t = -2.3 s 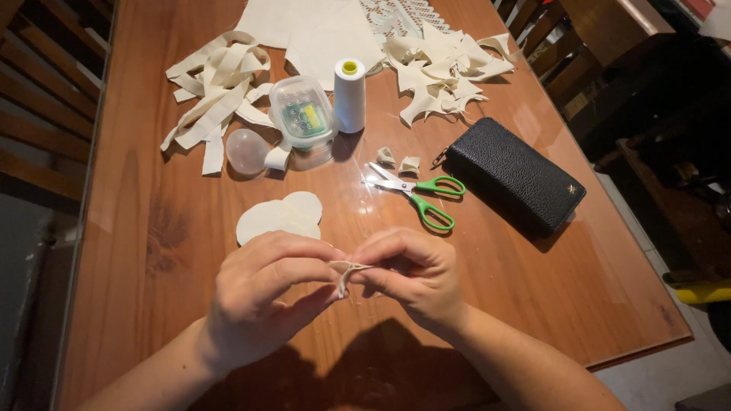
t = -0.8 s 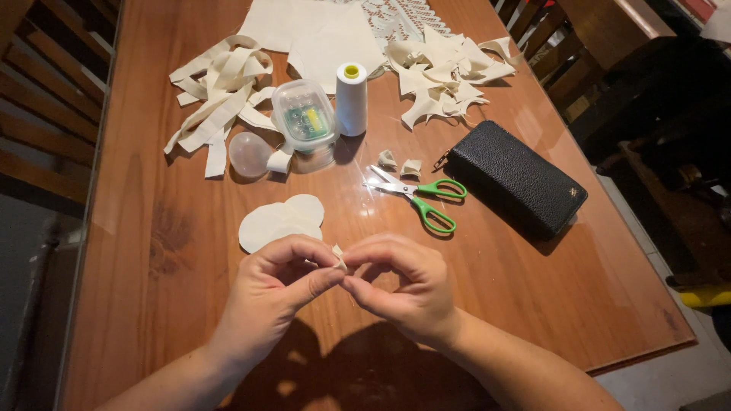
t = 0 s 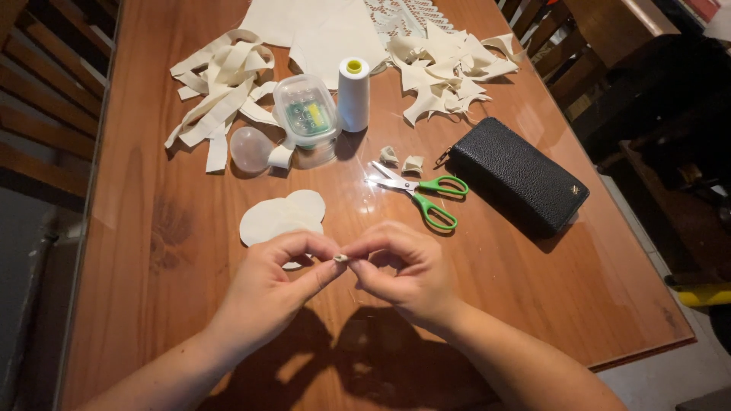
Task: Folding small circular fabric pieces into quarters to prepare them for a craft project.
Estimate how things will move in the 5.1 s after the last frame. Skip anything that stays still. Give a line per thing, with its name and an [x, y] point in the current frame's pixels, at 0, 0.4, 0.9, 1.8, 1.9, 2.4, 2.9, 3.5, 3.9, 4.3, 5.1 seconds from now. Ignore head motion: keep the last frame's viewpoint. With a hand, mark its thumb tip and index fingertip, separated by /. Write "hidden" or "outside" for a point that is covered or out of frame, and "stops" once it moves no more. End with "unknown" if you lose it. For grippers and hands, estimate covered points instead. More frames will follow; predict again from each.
small cream fabric circle: [340, 259] [335, 270] [337, 267] [335, 262] [339, 261] [338, 269] [335, 267] [333, 280] [330, 275] [333, 274] hidden
left hand: [341, 263]/[343, 264] [348, 286]/[343, 278] [330, 271]/[326, 272] [344, 267]/[337, 272] [347, 275]/[335, 273] [343, 271]/[337, 281] [337, 276]/[331, 273] [339, 288]/[340, 292] [337, 280]/[335, 282] [336, 282]/[339, 272] [322, 182]/[381, 201]
right hand: [353, 263]/[347, 256] [345, 278]/[341, 271] [345, 275]/[347, 271] [347, 267]/[341, 258] [351, 262]/[345, 258] [348, 269]/[348, 269] [345, 272]/[339, 260] [349, 288]/[343, 271] [358, 283]/[340, 272] [355, 274]/[346, 268] [376, 253]/[378, 255]

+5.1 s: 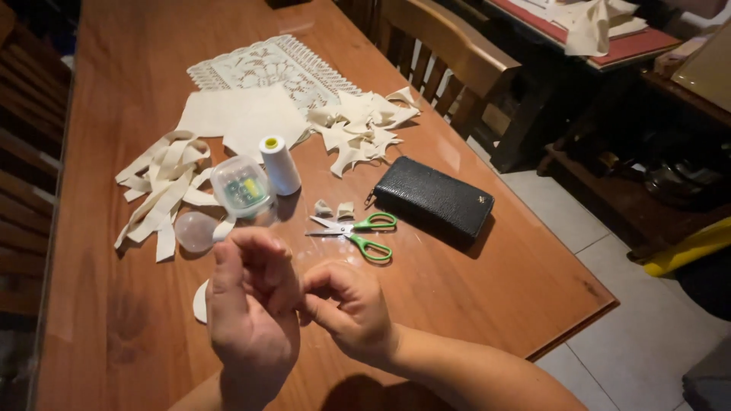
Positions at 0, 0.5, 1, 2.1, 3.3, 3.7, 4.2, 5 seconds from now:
small cream fabric circle: hidden hidden hidden [316, 229] [337, 206] [334, 205] [316, 191] [310, 201]
left hand: [219, 248]/[275, 252] [335, 279]/[370, 248] [348, 306]/[361, 247] [249, 215]/[304, 172] [341, 214]/[336, 206] [326, 207]/[323, 211] [318, 198]/[316, 197] [310, 204]/[306, 210]
right hand: [299, 296]/[302, 297] [400, 273]/[371, 219] [390, 259]/[364, 183] [309, 237]/[321, 220] [343, 213]/[345, 200] [383, 244]/[373, 255] unknown

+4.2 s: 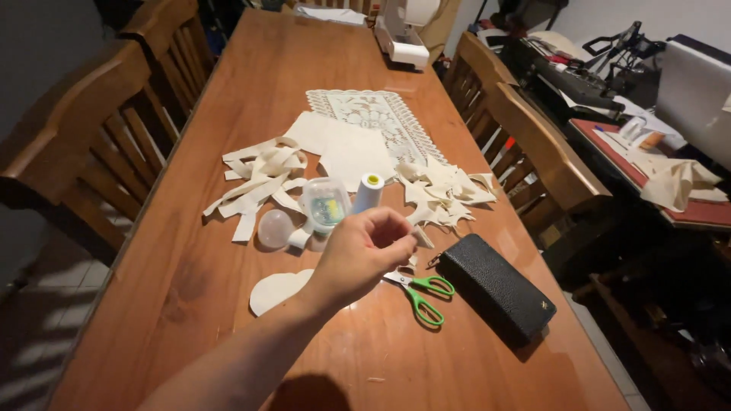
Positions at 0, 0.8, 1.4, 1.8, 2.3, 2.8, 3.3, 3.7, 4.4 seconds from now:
small cream fabric circle: [421, 237] [419, 245] [417, 264] [415, 265] [420, 262] [417, 263] stops
left hand: [422, 244]/[419, 242] [413, 246]/[409, 251] [418, 271]/[413, 269] [417, 275]/[411, 269] [420, 269]/[412, 268] [426, 271]/[415, 279] [411, 263]/[411, 260] [398, 273]/[389, 282] [415, 267]/[399, 282]

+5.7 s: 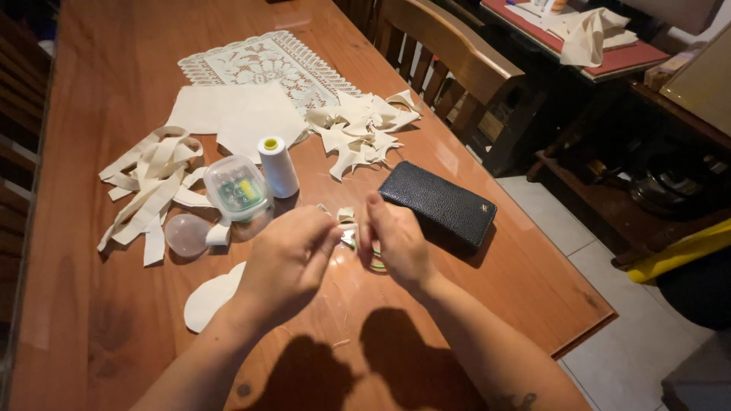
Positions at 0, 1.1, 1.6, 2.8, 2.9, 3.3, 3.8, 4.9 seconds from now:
small cream fabric circle: hidden [347, 227] [297, 254] hidden hidden hidden hidden [322, 284]
left hand: [340, 230]/[335, 241] [337, 230]/[333, 235] [202, 204]/[280, 199] [297, 256]/[329, 195] [299, 262]/[338, 200] [285, 249]/[324, 195] [280, 251]/[337, 191] [234, 171]/[235, 159]
right hand: [370, 189]/[364, 255] [361, 205]/[346, 215] [313, 252]/[310, 248] [401, 237]/[388, 204] [413, 236]/[401, 202] [390, 240]/[394, 201] [380, 241]/[392, 196] [321, 297]/[331, 278]

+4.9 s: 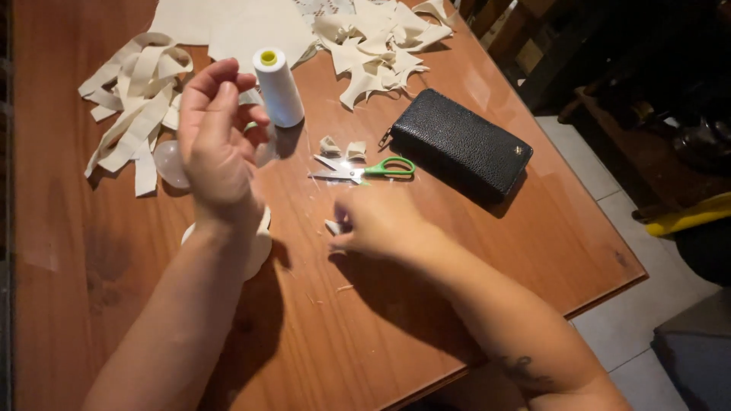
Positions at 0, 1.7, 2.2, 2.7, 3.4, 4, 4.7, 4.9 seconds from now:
small cream fabric circle: [333, 227] [340, 145] stops
small cream fabric circle: hidden [226, 262] [242, 230] [325, 178] [318, 177] [305, 201] [313, 203] [308, 208]
right hand: [331, 241]/[343, 221] [255, 250]/[249, 240] [276, 211]/[274, 203] [350, 176]/[343, 167] [351, 186]/[344, 176] [326, 207]/[334, 207] [329, 205]/[334, 183] [331, 209]/[334, 207]

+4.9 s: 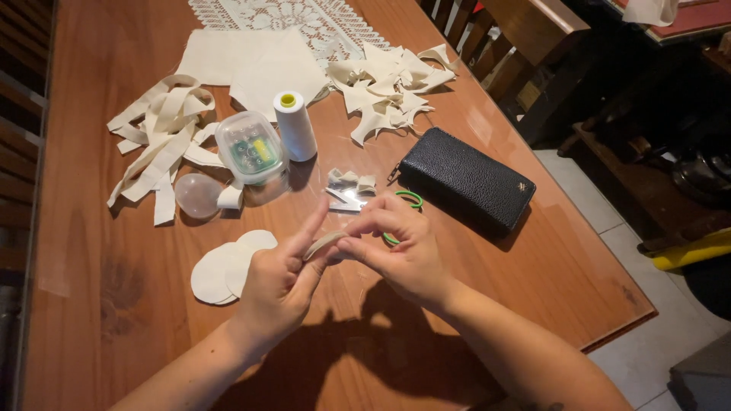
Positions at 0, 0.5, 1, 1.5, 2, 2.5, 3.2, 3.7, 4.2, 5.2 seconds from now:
small cream fabric circle: [324, 242] [330, 228] [330, 237] [335, 246] [337, 250] [338, 251] [341, 251] [335, 256] [332, 266] [366, 213]
left hand: [328, 255]/[323, 202] [331, 237]/[331, 227] [333, 248]/[330, 240] [334, 256]/[344, 246] [331, 258]/[342, 254] [330, 270]/[319, 279] [339, 257]/[340, 263] [322, 260]/[316, 275] [337, 268]/[321, 280] [361, 298]/[360, 300]
right hand: [341, 241]/[345, 239] [345, 231]/[346, 233] [337, 257]/[337, 255] [339, 253]/[349, 249] [336, 249]/[339, 251] [334, 264]/[339, 264] [350, 253]/[350, 253] [406, 199]/[400, 206] [342, 270]/[339, 267] [377, 208]/[374, 212]

